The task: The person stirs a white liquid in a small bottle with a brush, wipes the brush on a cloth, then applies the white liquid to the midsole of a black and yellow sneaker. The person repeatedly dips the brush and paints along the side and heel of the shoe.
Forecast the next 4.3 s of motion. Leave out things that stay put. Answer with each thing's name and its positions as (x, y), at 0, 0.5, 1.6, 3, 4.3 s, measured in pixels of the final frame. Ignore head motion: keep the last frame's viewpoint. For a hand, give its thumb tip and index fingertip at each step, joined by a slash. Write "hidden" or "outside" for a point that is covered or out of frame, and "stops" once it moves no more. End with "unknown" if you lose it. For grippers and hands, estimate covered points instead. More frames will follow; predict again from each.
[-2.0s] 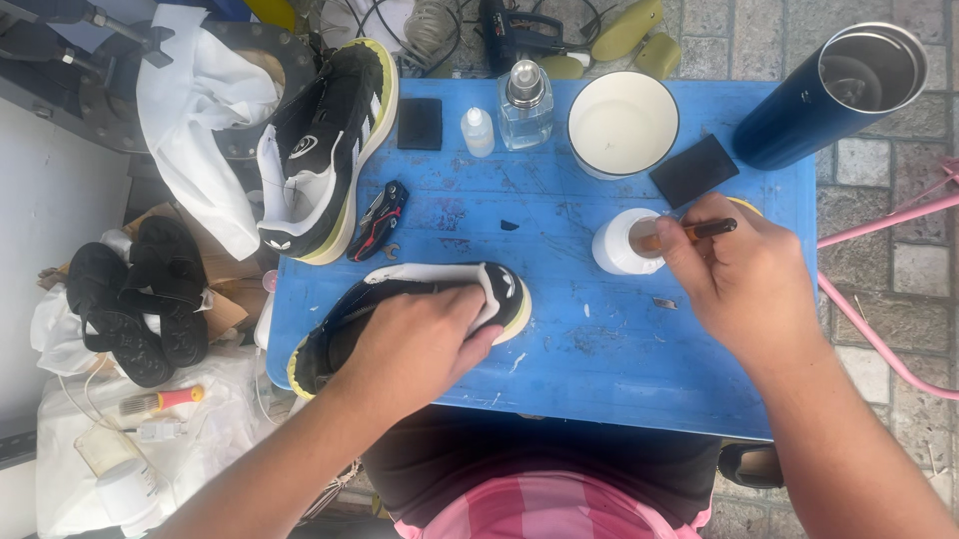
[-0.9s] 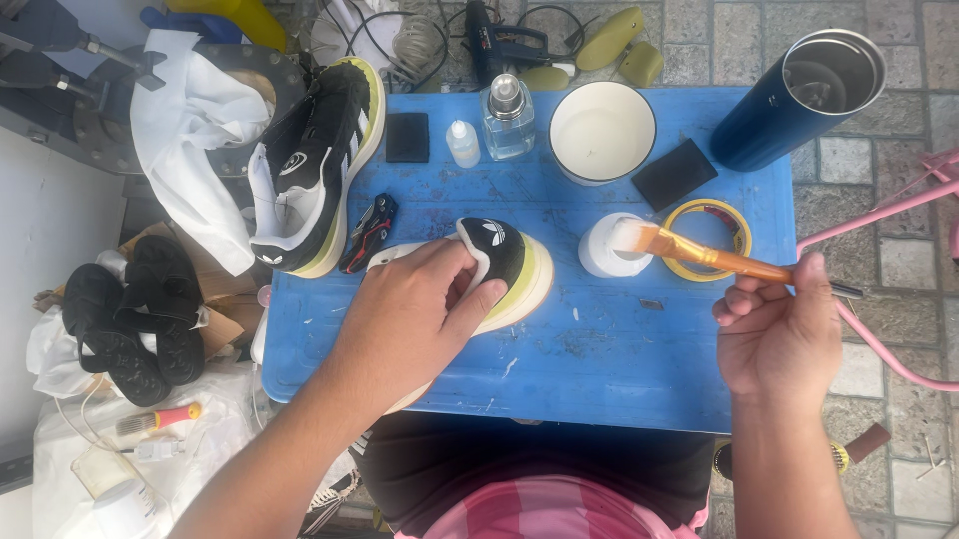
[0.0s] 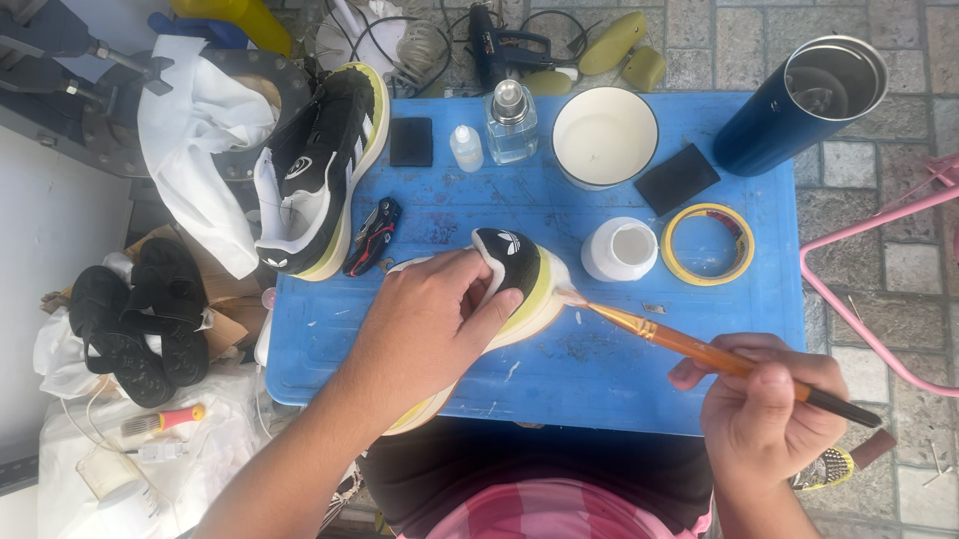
black sneaker with white stripes and yellow tape: (457, 319) (444, 322) (443, 336) stops
orange-handled paintbrush: (719, 359) (710, 363) (675, 335) (634, 388) (695, 240)
left hand: (514, 298)/(478, 303) (498, 293)/(460, 299) (487, 268)/(455, 285) (481, 249)/(452, 266) (501, 354)/(478, 333)
right hand: (774, 369)/(753, 365) (768, 386)/(753, 371) (725, 368)/(712, 355) (673, 411)/(678, 383) (681, 220)/(693, 248)

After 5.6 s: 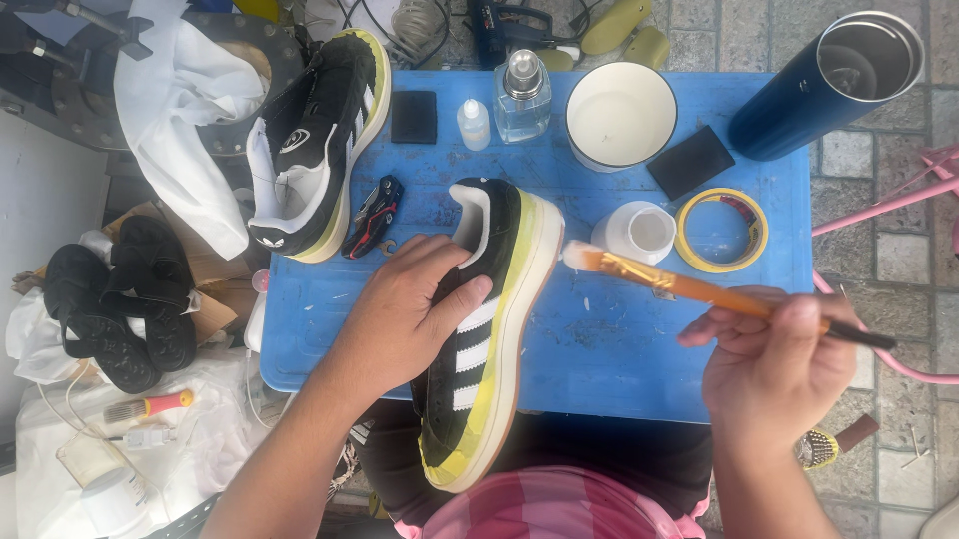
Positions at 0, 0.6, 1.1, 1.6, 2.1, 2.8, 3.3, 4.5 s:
black sneaker with white stripes and yellow tape: (482, 329) (486, 330) (484, 331) (481, 330) (479, 327) (482, 317) (481, 303) (463, 302)
orange-handled paintbrush: (727, 298) (679, 355) (667, 355) (657, 399) (698, 330) (647, 367) (646, 376) (788, 270)
left hand: (487, 286)/(467, 267) (485, 286)/(467, 268) (485, 280)/(465, 262) (485, 280)/(471, 260) (480, 278)/(464, 263) (488, 274)/(469, 257) (490, 269)/(475, 248) (456, 275)/(442, 256)
right hand: (813, 310)/(774, 324) (696, 392)/(721, 359) (683, 393)/(703, 354) (670, 432)/(677, 385) (721, 362)/(731, 328) (686, 376)/(680, 361) (691, 374)/(676, 362) (838, 265)/(822, 276)

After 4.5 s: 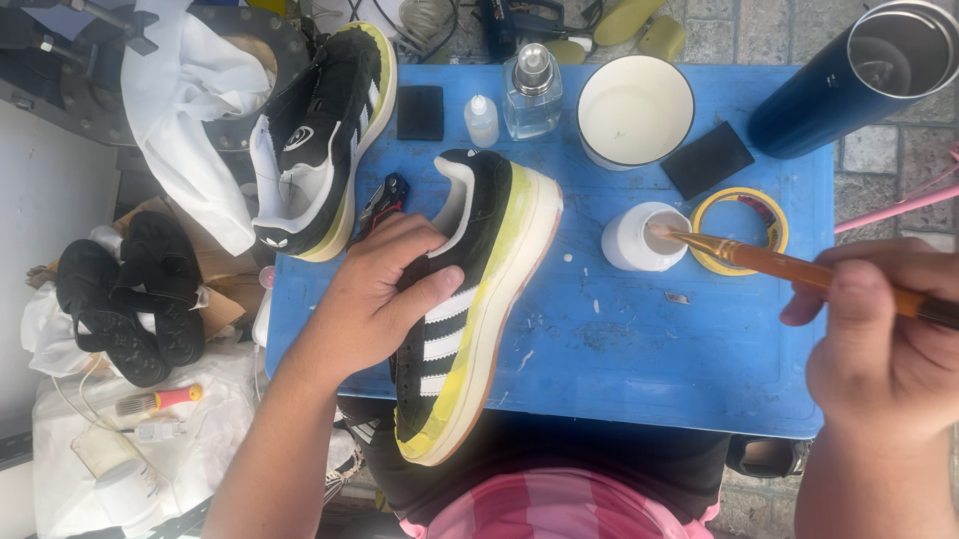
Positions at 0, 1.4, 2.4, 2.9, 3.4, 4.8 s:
black sneaker with white stripes and yellow tape: (468, 304) (479, 305) (452, 316) (450, 315) stops
orange-handled paintbrush: (809, 274) (806, 248) (783, 255) (784, 255) (805, 247) (754, 224)
left hand: (460, 277)/(446, 257) (483, 269)/(462, 250) (495, 380)/(455, 313) (475, 374)/(453, 339) (460, 372)/(446, 341) (398, 332)/(407, 285)
right hand: (865, 270)/(846, 280) (908, 244)/(858, 277) (879, 265)/(818, 287) (875, 278)/(808, 298) (909, 293)/(853, 298) (688, 313)/(692, 293)

